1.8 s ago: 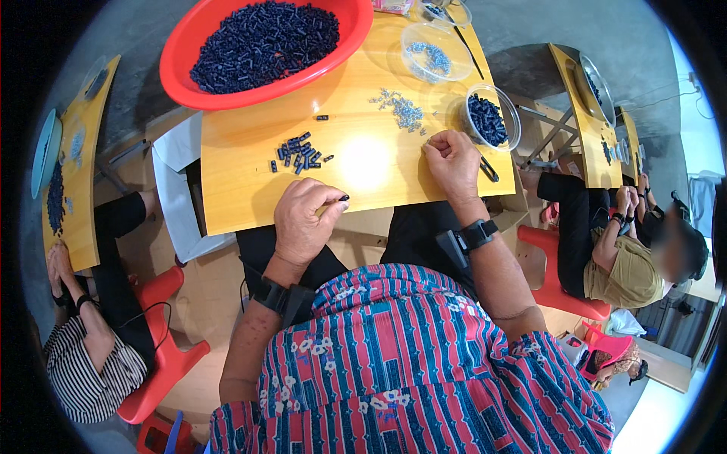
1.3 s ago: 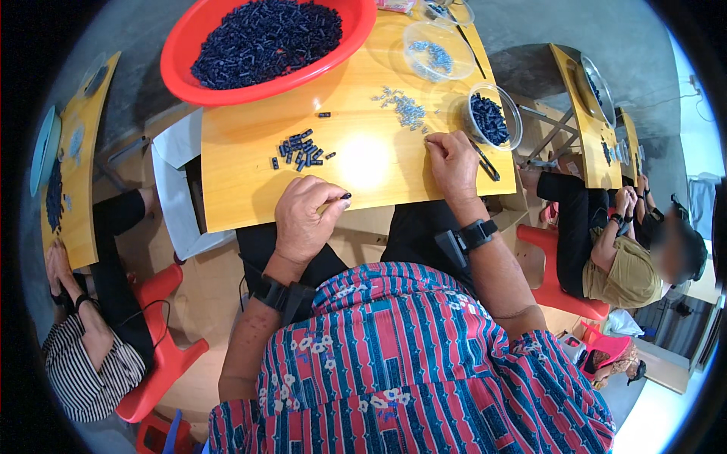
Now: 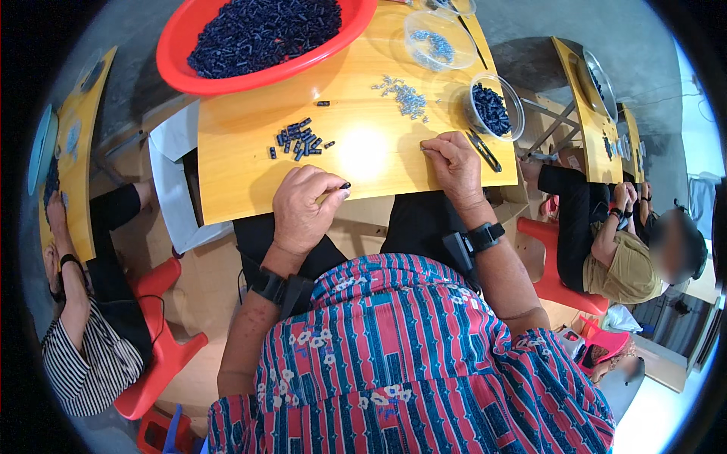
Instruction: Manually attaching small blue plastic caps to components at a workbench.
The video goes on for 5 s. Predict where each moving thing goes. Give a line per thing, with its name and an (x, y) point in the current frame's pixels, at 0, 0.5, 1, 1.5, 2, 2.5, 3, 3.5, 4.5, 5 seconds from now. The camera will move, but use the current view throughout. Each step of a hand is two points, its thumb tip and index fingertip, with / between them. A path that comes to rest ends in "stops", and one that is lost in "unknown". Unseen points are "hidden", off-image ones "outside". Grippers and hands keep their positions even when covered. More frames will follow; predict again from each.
dark blue cylindrical component: (345, 186) (345, 185) (348, 181) (351, 182) (349, 177) (347, 171) (346, 174) (348, 177) (347, 176) (339, 164)
left hand: (343, 193)/(339, 187) (340, 190)/(335, 185) (348, 189)/(340, 186) (348, 189)/(339, 185) (350, 185)/(339, 184) (344, 178)/(336, 179) (343, 178)/(335, 178) (348, 185)/(341, 182) (346, 182)/(338, 180) (336, 170)/(331, 166)
right hand: (431, 151)/(428, 147) (420, 153)/(419, 148) (368, 174)/(365, 166) (364, 178)/(360, 169) (361, 188)/(358, 176) (362, 169)/(355, 166) (359, 177)/(349, 172) (359, 166)/(353, 160) (344, 152)/(345, 143) (345, 146)/(341, 138)

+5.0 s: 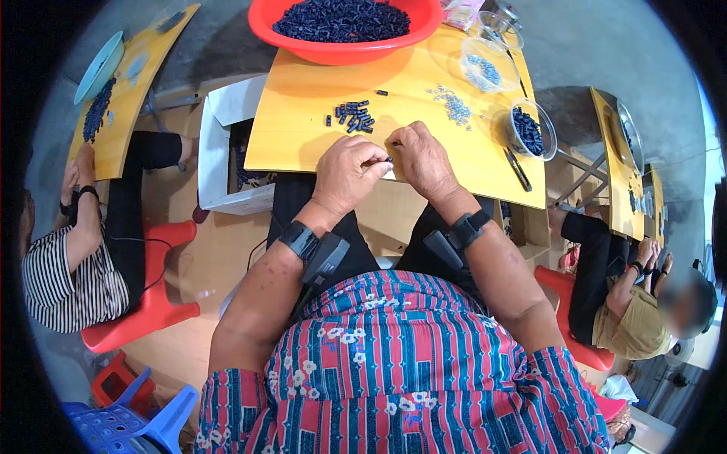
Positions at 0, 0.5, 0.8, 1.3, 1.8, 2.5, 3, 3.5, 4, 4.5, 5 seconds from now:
dark blue cylindrical component: (387, 161) (393, 151) (400, 155) (401, 153) (399, 155) (400, 155) (399, 156) (401, 158) (399, 160) (398, 170) hidden
left hand: (384, 166)/(380, 161) (392, 158)/(387, 154) (398, 163)/(392, 158) (395, 161)/(390, 156) (395, 162)/(389, 158) (397, 163)/(389, 159) (394, 162)/(387, 157) (399, 165)/(391, 162) (395, 166)/(389, 161) (393, 173)/(389, 168) (401, 180)/(401, 174)
right hand: (395, 149)/(394, 139) (408, 140)/(402, 136) (408, 148)/(402, 143) (409, 149)/(402, 144) (407, 150)/(399, 144) (409, 151)/(400, 145) (407, 155)/(399, 145) (408, 157)/(403, 152) (405, 162)/(399, 153) (404, 174)/(398, 162) (407, 140)/(398, 132)

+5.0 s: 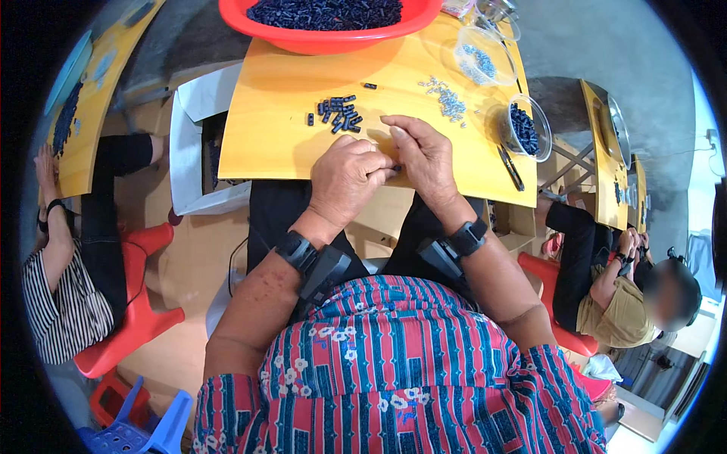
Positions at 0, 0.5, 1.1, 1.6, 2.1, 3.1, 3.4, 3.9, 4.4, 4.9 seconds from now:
left hand: (387, 172)/(386, 166) (382, 178)/(382, 178) (384, 187)/(384, 184) (385, 179)/(381, 179) (392, 168)/(385, 162) (380, 181)/(374, 184) (383, 187)/(375, 186) (382, 185)/(376, 186) (384, 166)/(378, 165) (386, 166)/(381, 170)
right hand: (393, 130)/(384, 121) (387, 138)/(376, 118) (379, 150)/(371, 131) (382, 146)/(371, 136) (412, 145)/(401, 138) (374, 124)/(372, 118) (379, 130)/(376, 120) (380, 130)/(374, 120) (407, 146)/(397, 129) (385, 177)/(383, 154)

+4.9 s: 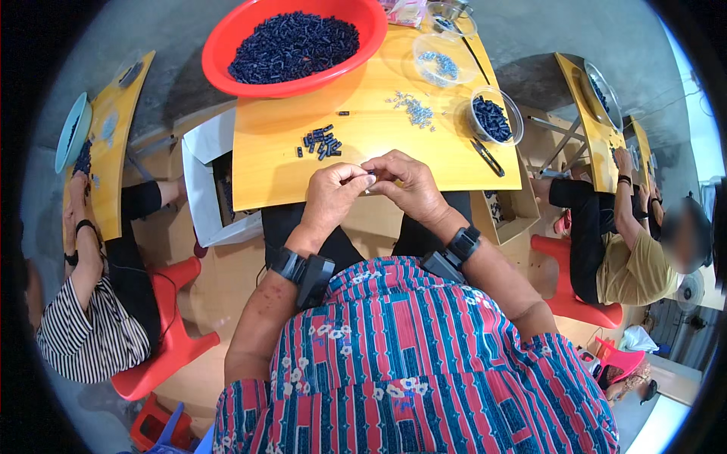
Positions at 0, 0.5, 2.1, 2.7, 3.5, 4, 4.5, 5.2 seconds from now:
handful of dark blue components: hidden hidden hidden hidden hidden hidden (304, 49) (352, 21)
left hand: (369, 179)/(367, 183) (342, 184)/(341, 185) (252, 81)/(257, 85) (265, 98)/(264, 97) (262, 89)/(261, 87) (257, 91)/(257, 90) (235, 93)/(226, 96) (291, 154)/(284, 122)
right hand: (370, 189)/(364, 169) (475, 123)/(481, 106) (385, 44)/(369, 36) (309, 80)/(287, 77) (312, 110)/(297, 91) (303, 112)/(300, 106) (295, 39)/(298, 44) (352, 1)/(345, 9)

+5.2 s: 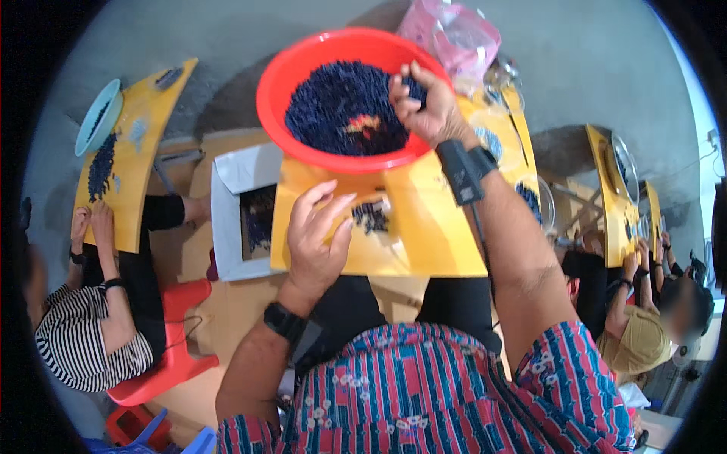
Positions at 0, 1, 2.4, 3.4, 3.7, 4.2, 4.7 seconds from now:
handful of dark blue components: (415, 91) (383, 210) (408, 203) stops
dark blue cylindrical component: hidden hidden (402, 227) (403, 224) (397, 221) (406, 241) (413, 259)
left hand: (338, 220)/(336, 189) (382, 215)/(383, 190) (372, 192)/(375, 175) (389, 237)/(397, 224) (392, 228)/(398, 218) (404, 249)/(407, 245) (409, 267)/(415, 264)
right hand: (412, 62)/(405, 70) (387, 202)/(390, 193) (440, 196)/(431, 182) (447, 238)/(438, 235) (445, 226)/(435, 219) (445, 270)/(440, 264) (456, 283)/(452, 272)

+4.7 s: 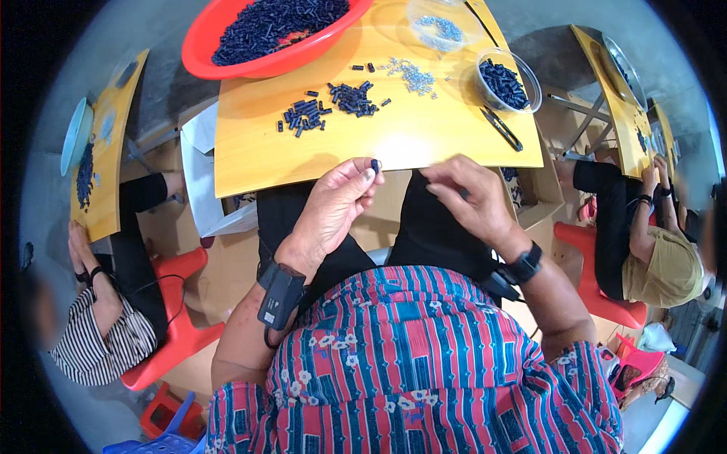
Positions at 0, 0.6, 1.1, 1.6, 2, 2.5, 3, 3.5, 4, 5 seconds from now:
dark blue cylindrical component: (375, 166) (383, 177) (384, 176) (388, 185) (390, 175) (390, 175) (389, 152) (387, 154) (387, 148) (388, 145)
left hand: (367, 172)/(376, 169) (371, 184)/(378, 176) (370, 182)/(377, 173) (380, 184)/(377, 160) (382, 175)/(381, 157) (385, 179)/(388, 168) (386, 158)/(385, 149) (385, 159)/(383, 150) (384, 156)/(384, 148) (383, 152)/(383, 144)
right hand: (435, 189)/(425, 174) (388, 180)/(378, 171) (388, 181)/(386, 169) (387, 195)/(376, 173) (394, 181)/(390, 171) (396, 177)/(393, 168) (455, 112)/(452, 107) (451, 108)/(446, 108) (449, 117)/(450, 115) (447, 127)/(449, 130)

